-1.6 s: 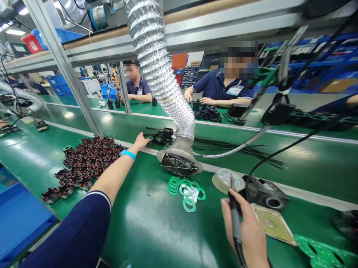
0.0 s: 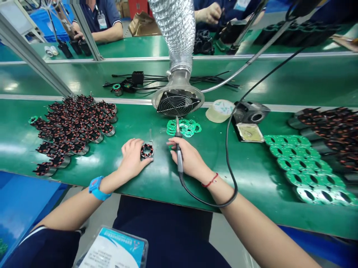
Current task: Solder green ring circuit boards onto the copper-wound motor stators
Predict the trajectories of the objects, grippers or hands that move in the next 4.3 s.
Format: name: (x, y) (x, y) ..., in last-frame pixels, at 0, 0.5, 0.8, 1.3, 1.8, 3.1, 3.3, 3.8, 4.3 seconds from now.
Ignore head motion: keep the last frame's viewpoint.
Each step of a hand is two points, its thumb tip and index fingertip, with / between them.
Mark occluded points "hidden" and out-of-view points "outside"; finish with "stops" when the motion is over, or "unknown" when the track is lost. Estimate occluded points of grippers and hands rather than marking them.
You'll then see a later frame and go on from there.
soldering iron: (179, 153) (177, 160) (208, 165) (223, 167) (221, 164) (190, 168) (213, 169) (221, 171) (209, 181)
copper-wound motor stator: (147, 151) (156, 147) (158, 147) (164, 149) (165, 147) (164, 147) (164, 145) (167, 145) (167, 145)
left hand: (150, 158)/(144, 142) (157, 155)/(155, 141) (157, 154)/(162, 144) (164, 157)/(169, 145) (165, 153)/(172, 141) (165, 154)/(167, 141) (164, 152)/(170, 140) (163, 150)/(174, 139) (164, 149)/(176, 140)
right hand: (172, 152)/(165, 141) (173, 153)/(165, 146) (190, 152)/(188, 141) (195, 158)/(195, 156) (195, 156)/(195, 154) (176, 158)/(181, 146) (194, 156)/(195, 145) (195, 160)/(194, 155) (189, 165)/(188, 159)

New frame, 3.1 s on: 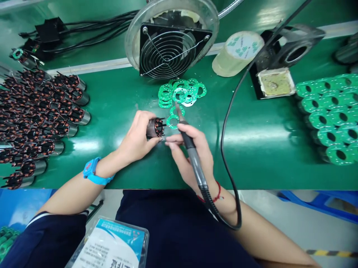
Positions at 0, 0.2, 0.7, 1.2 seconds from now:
soldering iron: (192, 155) (227, 153) (235, 151) (220, 166)
left hand: (159, 136)/(158, 120) (156, 133)/(162, 117) (155, 131)/(168, 115) (156, 130)/(170, 116)
right hand: (173, 143)/(177, 125) (197, 136)/(199, 120) (198, 138)/(196, 131) (191, 147)/(188, 141)

